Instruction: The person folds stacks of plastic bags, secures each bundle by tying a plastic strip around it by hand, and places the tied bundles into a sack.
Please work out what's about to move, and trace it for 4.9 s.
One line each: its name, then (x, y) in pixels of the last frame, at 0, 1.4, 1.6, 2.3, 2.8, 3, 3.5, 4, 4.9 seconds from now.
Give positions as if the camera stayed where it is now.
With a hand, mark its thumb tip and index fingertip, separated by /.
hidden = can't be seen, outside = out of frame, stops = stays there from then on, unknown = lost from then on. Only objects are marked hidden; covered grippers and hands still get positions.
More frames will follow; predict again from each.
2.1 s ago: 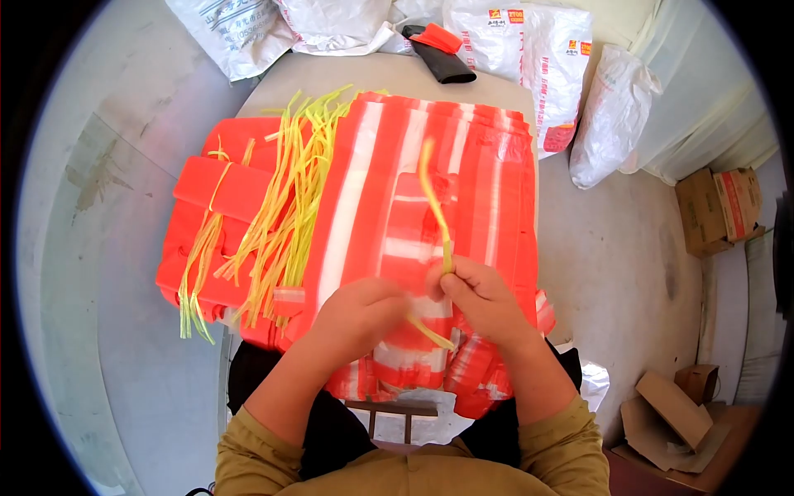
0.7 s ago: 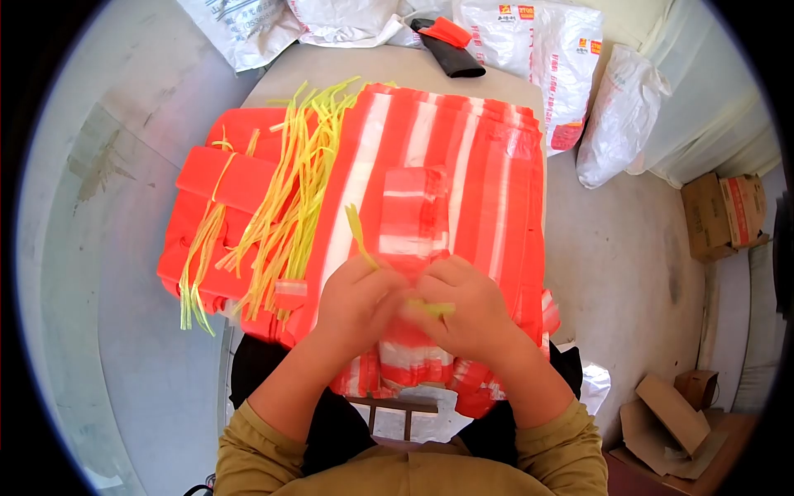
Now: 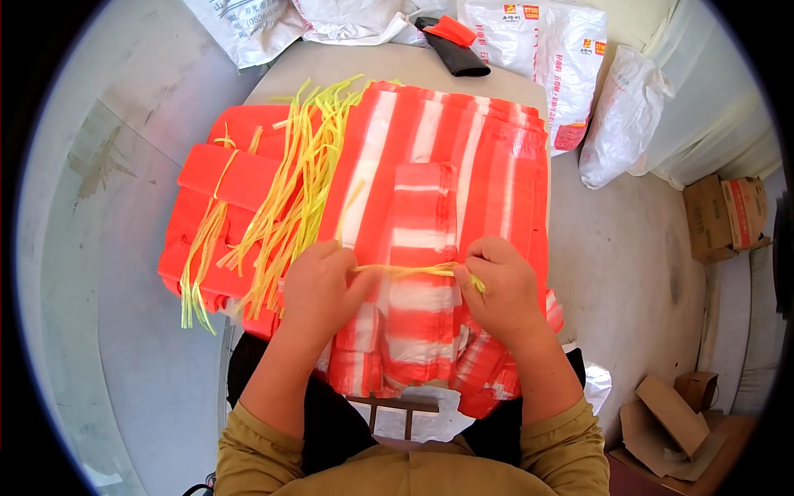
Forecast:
folded red-and-white striped bag bundle: (422, 270) (422, 270) (422, 270) (422, 270) (422, 270) (422, 270) (419, 280) (426, 281) (466, 262)
yellow plastic tie strip: (413, 269) (433, 271) (426, 264) (424, 282) (425, 286) (429, 288) (411, 270) (396, 267) (460, 251)
left hand: (367, 268)/(348, 275) (416, 288)/(415, 265) (423, 291)/(416, 286) (416, 285)/(413, 287) (392, 254)/(384, 247) (402, 285)/(394, 273) (384, 280)/(418, 265) (421, 327)/(411, 269) (434, 330)/(427, 275)
right hand: (458, 267)/(468, 267) (431, 292)/(430, 280) (435, 291)/(429, 278) (432, 297)/(425, 271) (453, 307)/(447, 281) (467, 286)/(473, 246) (469, 317)/(455, 263) (422, 311)/(407, 268) (474, 263)/(521, 216)

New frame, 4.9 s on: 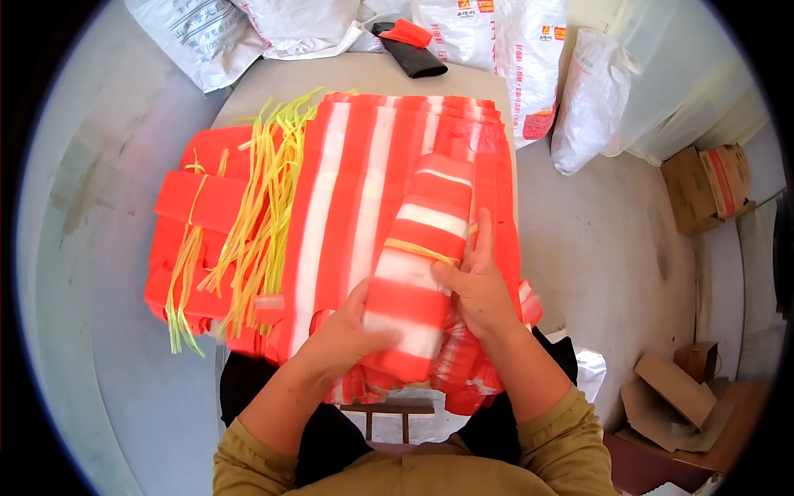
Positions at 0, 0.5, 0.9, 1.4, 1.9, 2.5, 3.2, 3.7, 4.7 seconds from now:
folded red-and-white striped bag bundle: (419, 263) (427, 266) (452, 277) (438, 271) (430, 264) (474, 250) (608, 393) (563, 420) (548, 403)
yellow plastic tie strip: (421, 252) (429, 261) (446, 283) (436, 263) (434, 246) (471, 233) (613, 386) (569, 411) (547, 405)
left hand: (401, 332)/(392, 279) (406, 347)/(393, 287) (397, 359)/(403, 309) (404, 351)/(405, 307) (403, 350)/(406, 294) (386, 311)/(391, 260) (391, 305)/(407, 265) stops
right hand: (435, 263)/(482, 210) (465, 233)/(477, 209) (483, 229)/(493, 196) (465, 251)/(476, 200) (471, 276)/(471, 238) (484, 259)/(485, 219) (614, 406)/(624, 375) (565, 425)/(578, 411) (523, 438)/(530, 439)

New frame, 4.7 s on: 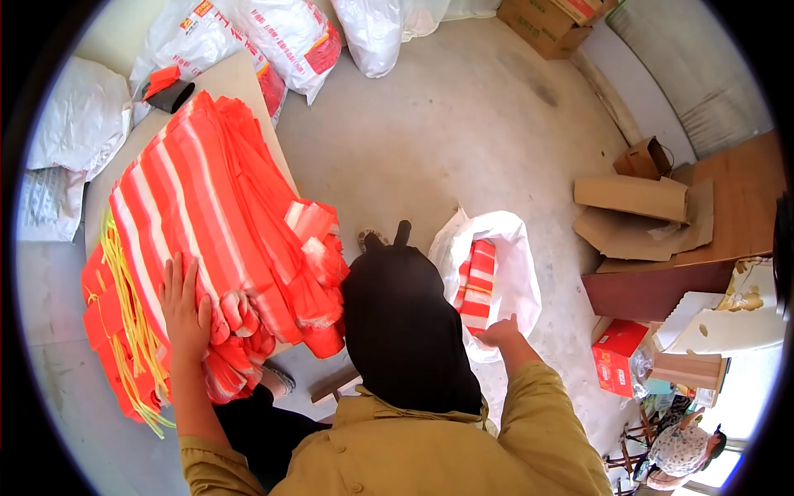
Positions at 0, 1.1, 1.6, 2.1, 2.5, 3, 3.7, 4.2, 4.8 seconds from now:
stack of red-and-white striped plastic bags: (191, 221) (191, 221) (191, 221) (198, 234) (201, 231) (198, 237) (195, 239) (195, 228) (192, 229)
left hand: (202, 296)/(192, 260) (172, 308)/(160, 282) (166, 305)/(151, 278) (190, 331)/(178, 309) (127, 316)/(132, 298) (147, 333)/(135, 313) (152, 339)/(138, 308) (166, 313)/(163, 294) (175, 334)/(174, 319)
right hand: (474, 335)/(488, 331) (207, 276)/(184, 251) (218, 327)/(197, 323) (187, 306)/(181, 303) (179, 289)/(176, 283) (180, 287)/(176, 282) (208, 326)/(196, 329) (208, 331)/(196, 333) (196, 317)/(184, 316)

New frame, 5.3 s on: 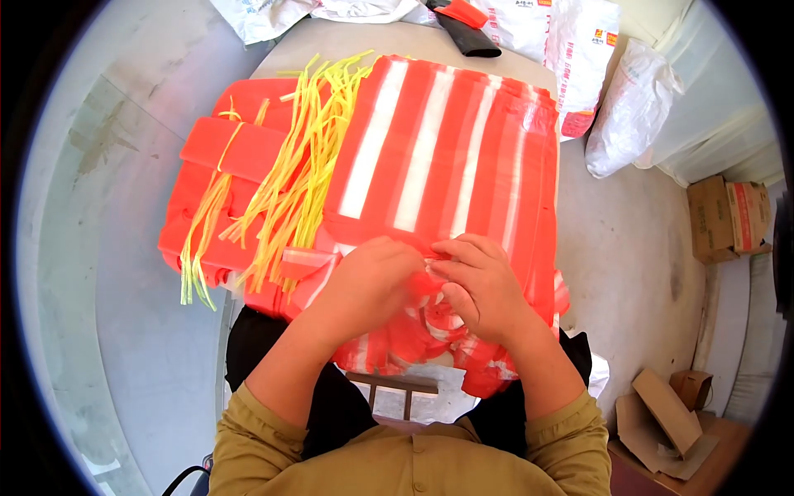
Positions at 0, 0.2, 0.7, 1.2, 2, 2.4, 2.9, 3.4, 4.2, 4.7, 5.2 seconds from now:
left hand: (400, 284)/(417, 271) (405, 271)/(414, 260) (412, 256)/(416, 250) (411, 251)/(417, 248) (403, 296)/(421, 285) (407, 301)/(418, 289) (407, 304)/(414, 292) (400, 306)/(414, 297) (424, 246)/(422, 238) (407, 266)/(417, 238) (371, 245)/(392, 226)
right hand: (444, 286)/(438, 266) (466, 277)/(456, 257) (516, 272)/(524, 247) (526, 301)/(523, 259) (487, 295)/(463, 263) (481, 285)/(462, 277) (450, 261)/(448, 261) (444, 255)/(458, 252) (442, 292)/(441, 283) (459, 270)/(451, 253) (466, 261)/(454, 245)

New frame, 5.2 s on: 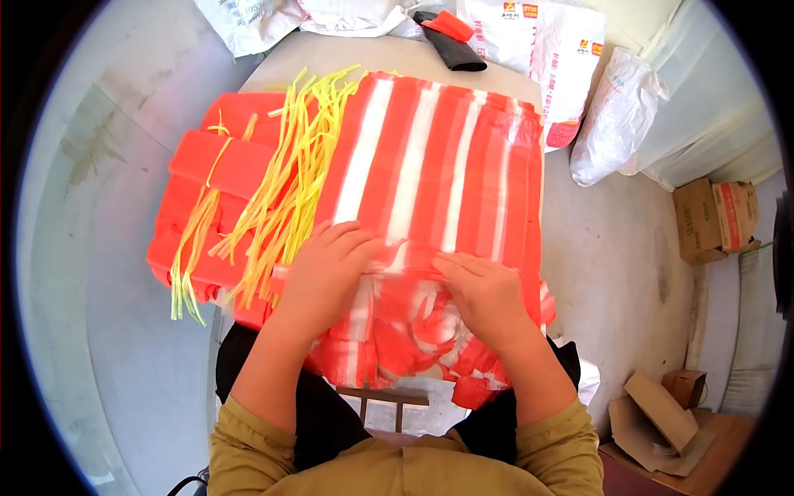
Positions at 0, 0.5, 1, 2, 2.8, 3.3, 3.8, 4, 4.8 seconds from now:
stack of red-and-white striped plastic bags: (424, 186) (423, 237) (423, 232) (426, 233) (428, 226) (428, 241) stops
left hand: (359, 263)/(379, 244) (350, 297)/(341, 295) (344, 270)/(342, 267) (334, 314)/(345, 288) (324, 298)/(342, 267) (309, 270)/(317, 265) (331, 251)/(315, 209) (332, 248)/(311, 207) (334, 295)/(326, 291)
right hand: (453, 277)/(440, 261) (461, 287)/(482, 293) (498, 293)/(497, 255) (512, 307)/(509, 279) (523, 285)/(509, 265) (530, 273)/(526, 277) (525, 232)/(526, 225) (525, 235)/(526, 223) (526, 288)/(529, 247)

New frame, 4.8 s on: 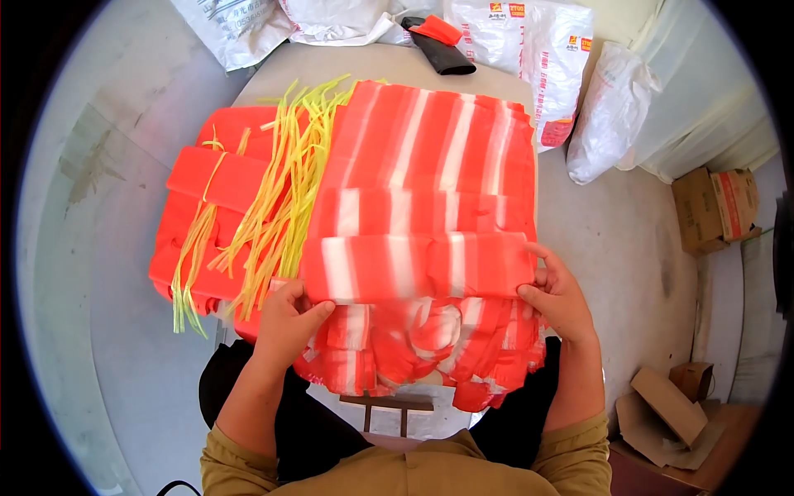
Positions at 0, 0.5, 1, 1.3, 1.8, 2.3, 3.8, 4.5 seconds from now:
stack of red-and-white striped plastic bags: (418, 252) (417, 255) (417, 256) (418, 254) (411, 271) (415, 253) (430, 260) (430, 254)
left hand: (330, 305)/(322, 301) (315, 285)/(308, 289) (368, 310)/(390, 263) (350, 297)/(368, 250) (315, 282)/(320, 264) (392, 282)/(400, 228) (387, 339)/(403, 290) (413, 364)/(440, 329)
right hand: (521, 291)/(524, 250) (523, 281)/(523, 264) (460, 294)/(443, 260) (467, 292)/(447, 254) (515, 295)/(506, 269) (428, 285)/(424, 238) (411, 317)/(403, 262) (434, 290)/(474, 216)

